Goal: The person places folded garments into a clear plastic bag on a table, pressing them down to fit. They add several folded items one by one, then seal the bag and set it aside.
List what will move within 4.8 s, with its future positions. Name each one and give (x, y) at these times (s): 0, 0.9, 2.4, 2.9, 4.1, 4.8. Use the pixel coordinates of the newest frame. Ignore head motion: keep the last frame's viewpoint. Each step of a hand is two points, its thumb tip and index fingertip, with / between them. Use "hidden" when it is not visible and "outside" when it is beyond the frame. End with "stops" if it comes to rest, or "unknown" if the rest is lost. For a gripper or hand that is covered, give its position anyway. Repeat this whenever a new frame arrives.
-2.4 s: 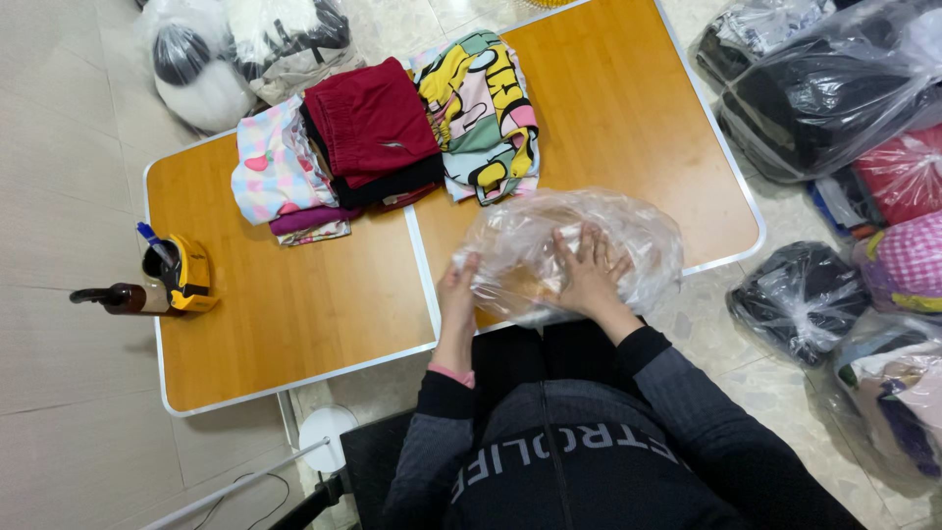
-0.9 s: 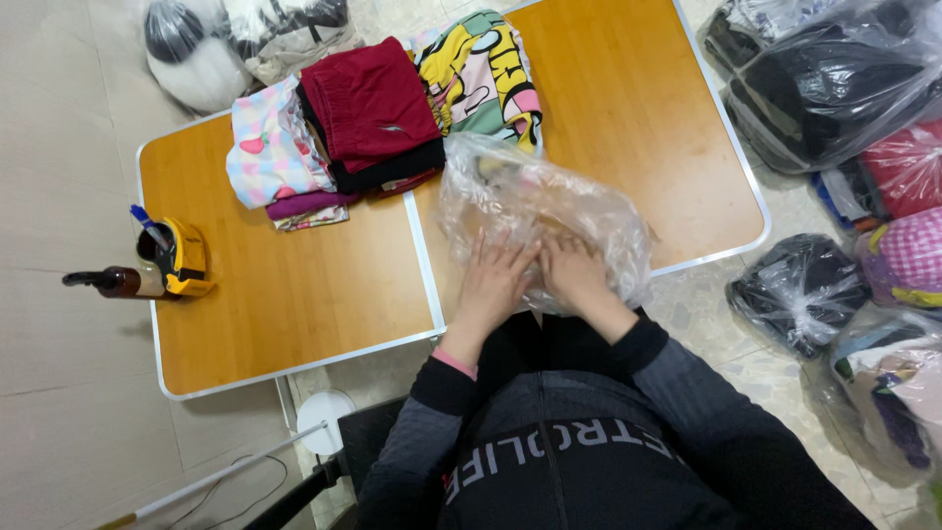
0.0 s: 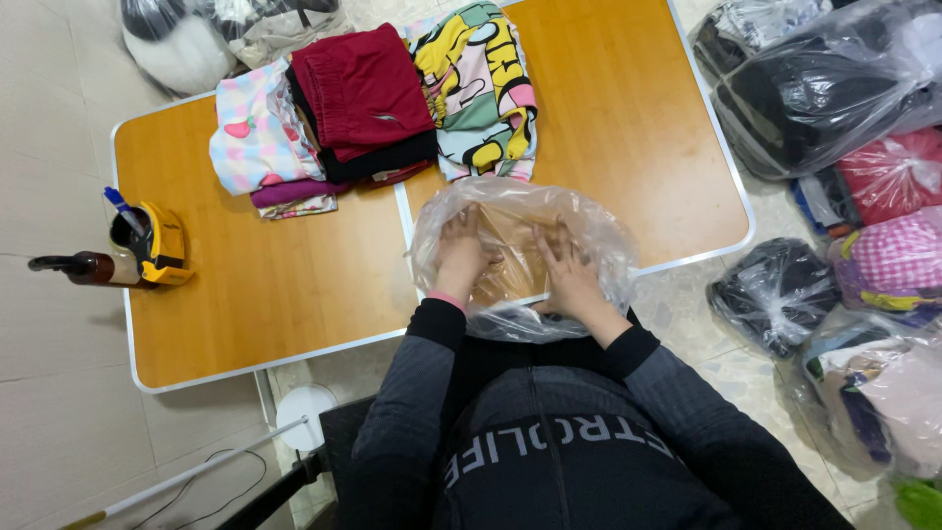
left hand: (499, 257)/(473, 203) (519, 284)/(504, 236) (523, 299)/(516, 253) (509, 287)/(508, 251) (381, 290)/(363, 273) (370, 276)/(342, 258)
right hand: (537, 313)/(538, 229) (547, 277)/(552, 214) (537, 265)/(543, 210) (538, 256)/(539, 242) (473, 309)/(467, 263) (367, 256)/(328, 222)

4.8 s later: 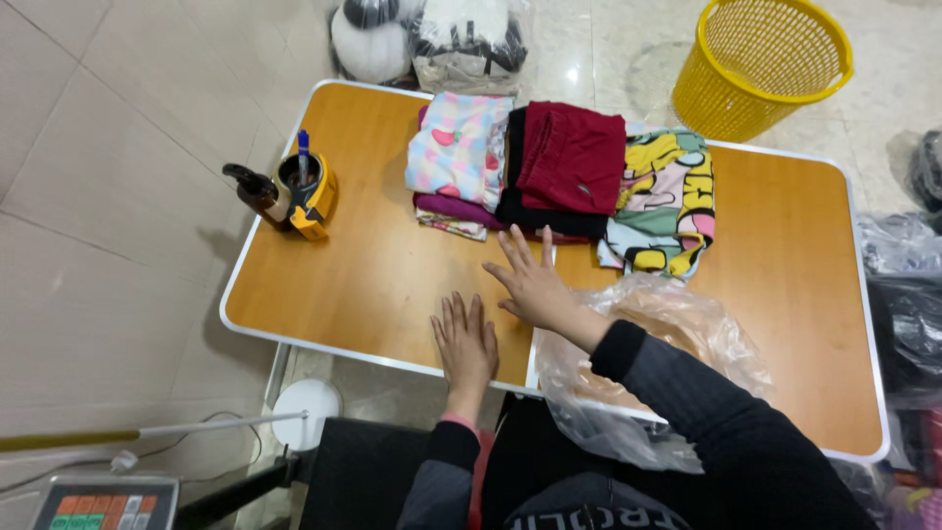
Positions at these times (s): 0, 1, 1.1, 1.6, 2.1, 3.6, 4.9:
stack of folded red and black garments: (567, 165) (567, 165) (567, 165) (567, 165) (567, 165) (485, 310) (493, 367)
left hand: (490, 325)/(475, 297) (493, 326)/(476, 301) (497, 324)/(482, 301) (534, 252)/(514, 240) (530, 255)/(524, 249) (444, 330)/(400, 312) (437, 380)/(398, 355)
right hand: (503, 307)/(487, 262) (508, 314)/(512, 265) (515, 313)/(529, 262) (543, 317)/(548, 283) (596, 300)/(606, 263) (502, 303)/(533, 259) (514, 378)/(545, 340)

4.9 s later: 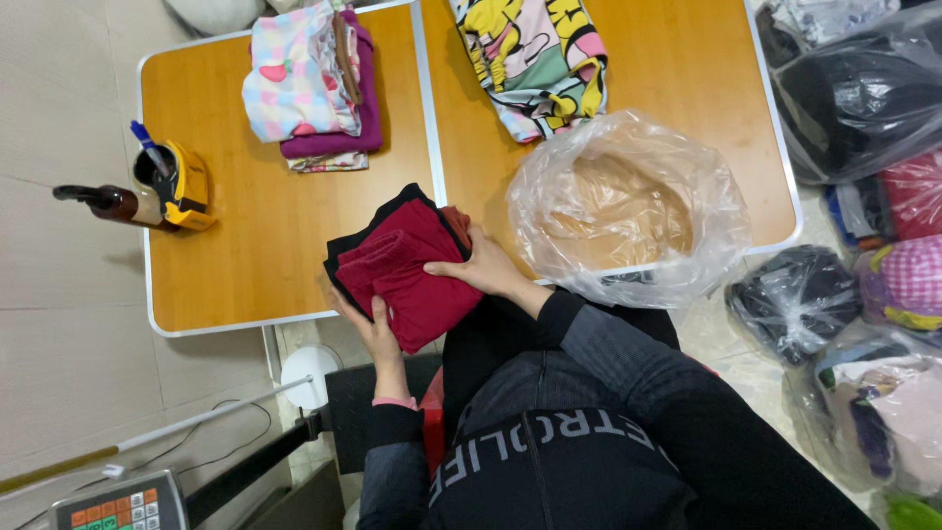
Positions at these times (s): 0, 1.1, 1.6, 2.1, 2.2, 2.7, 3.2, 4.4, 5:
clear plastic bag: (629, 209) (629, 209) (629, 209) (629, 209) (629, 209) (629, 209) (629, 209) (546, 233) (543, 224)
stack of folded red and black garments: (405, 268) (410, 280) (596, 208) (644, 210) (636, 204) (552, 229) (541, 230) (550, 236) (548, 233)
left hand: (376, 297)/(333, 288) (363, 289)/(353, 271) (540, 191)/(520, 150) (613, 179)/(595, 154) (599, 179)/(582, 158) (509, 216)/(481, 203) (606, 209)/(585, 156) (488, 161)/(500, 140) (464, 124)/(462, 130)
right hand: (433, 270)/(466, 223) (436, 278)/(447, 227) (650, 222)/(669, 167) (681, 218)/(704, 191) (674, 212)/(693, 186) (585, 228)/(602, 199) (573, 229)/(600, 194) (506, 220)/(532, 167) (507, 233)/(520, 183)

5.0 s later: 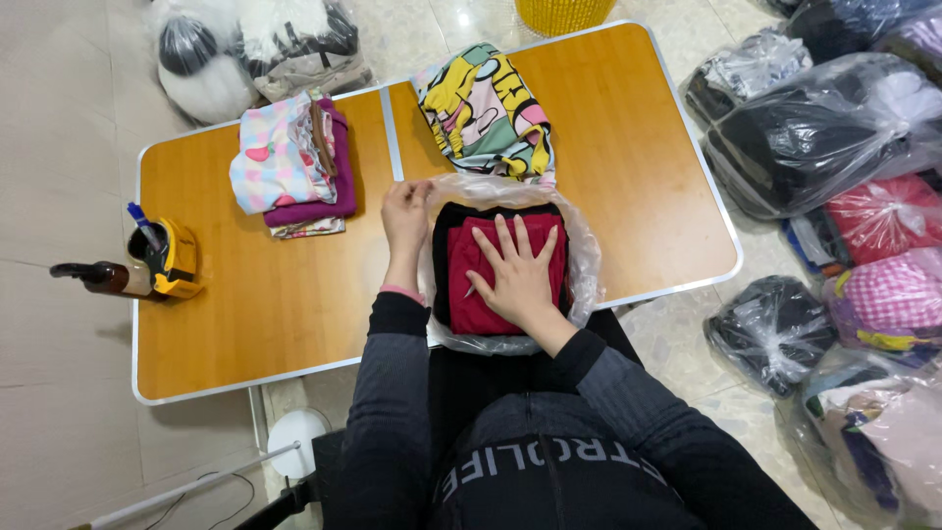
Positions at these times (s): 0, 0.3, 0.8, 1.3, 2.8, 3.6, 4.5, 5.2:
left hand: (428, 184)/(427, 189) (452, 201)/(441, 186) (546, 253)/(548, 226) (517, 235)/(514, 207) (505, 240)/(501, 214) (507, 240)/(501, 214) (485, 242)/(479, 215) (367, 195)/(299, 160)
right hand: (470, 274)/(477, 229) (475, 261)/(478, 224) (499, 262)/(490, 223) (505, 259)/(500, 228) (518, 249)/(511, 224) stops

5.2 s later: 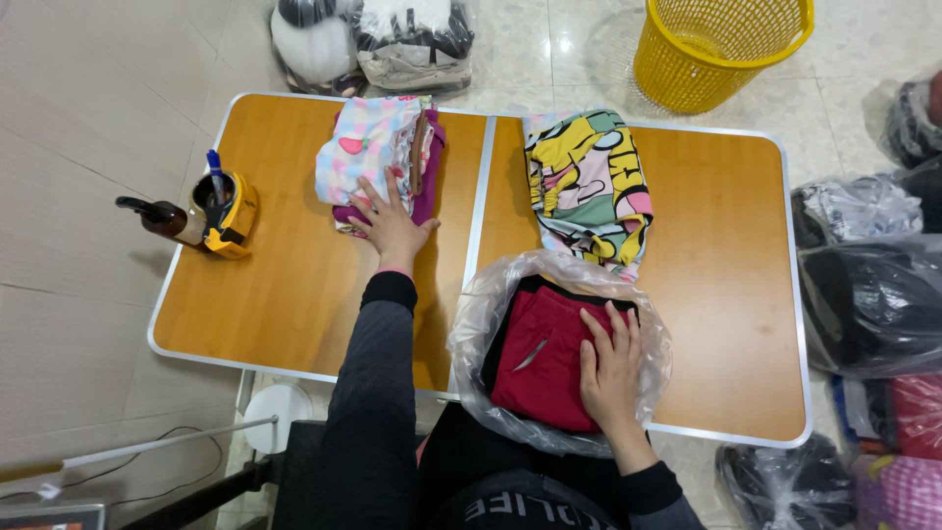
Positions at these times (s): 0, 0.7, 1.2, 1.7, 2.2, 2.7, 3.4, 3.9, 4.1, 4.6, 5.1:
stack of folded pastel checked and purple garments: (378, 160) (385, 197) (377, 282) (373, 291) (375, 288) (370, 286) (375, 348) (553, 309) (591, 360) (582, 341) (581, 340)
left hand: (436, 225)/(384, 171) (386, 247)/(384, 217) (374, 343)/(373, 306) (449, 307)/(391, 255) (418, 297)/(393, 253) (406, 289)/(373, 259) (385, 374)/(356, 344) (525, 391)/(521, 347) (583, 404)/(624, 389) (586, 422)/(626, 359) (634, 412)/(648, 336)
right hand: (585, 344)/(584, 316) (580, 344)/(582, 315) (582, 340)/(582, 311) (582, 342)/(582, 315) (583, 346)/(584, 318) (583, 346)/(585, 316) (401, 348)/(398, 339) (579, 355)/(572, 324) (679, 378)/(660, 343) (647, 357)/(650, 330) (658, 371)/(639, 370)

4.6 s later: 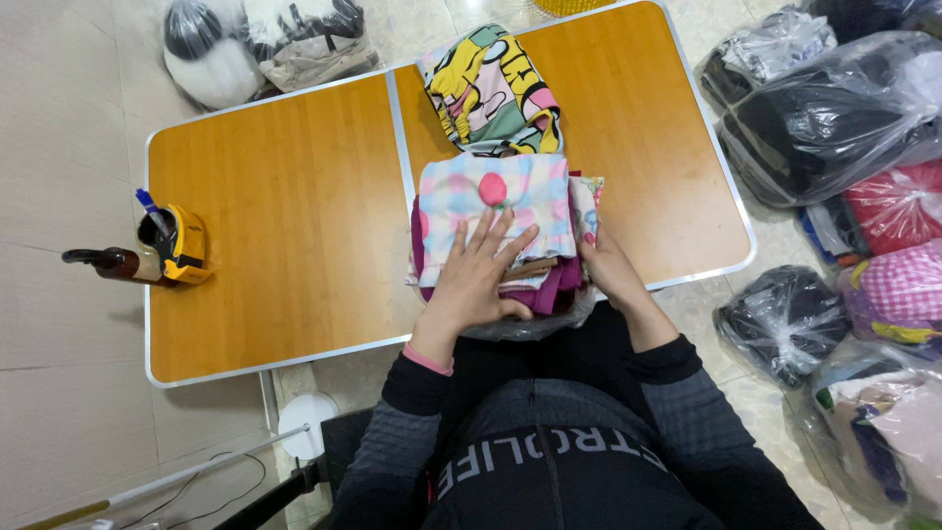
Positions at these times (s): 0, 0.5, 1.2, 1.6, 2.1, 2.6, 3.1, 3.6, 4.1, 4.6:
clear plastic bag: (530, 321) (530, 321) (530, 321) (492, 318) (408, 263) (399, 257) (395, 205) (383, 224) (359, 254) (359, 254)
left hand: (523, 299)/(535, 229) (563, 276)/(553, 203) (520, 280)/(520, 225) (410, 253)/(415, 255) (380, 230)/(386, 225) (388, 187)/(391, 204) (405, 160)/(403, 148) (404, 244)/(385, 250) (424, 240)/(378, 211) (533, 218)/(517, 179)
right hand: (576, 231)/(575, 208) (589, 240)/(576, 247) (498, 235)/(505, 194) (497, 239)/(498, 205) stops

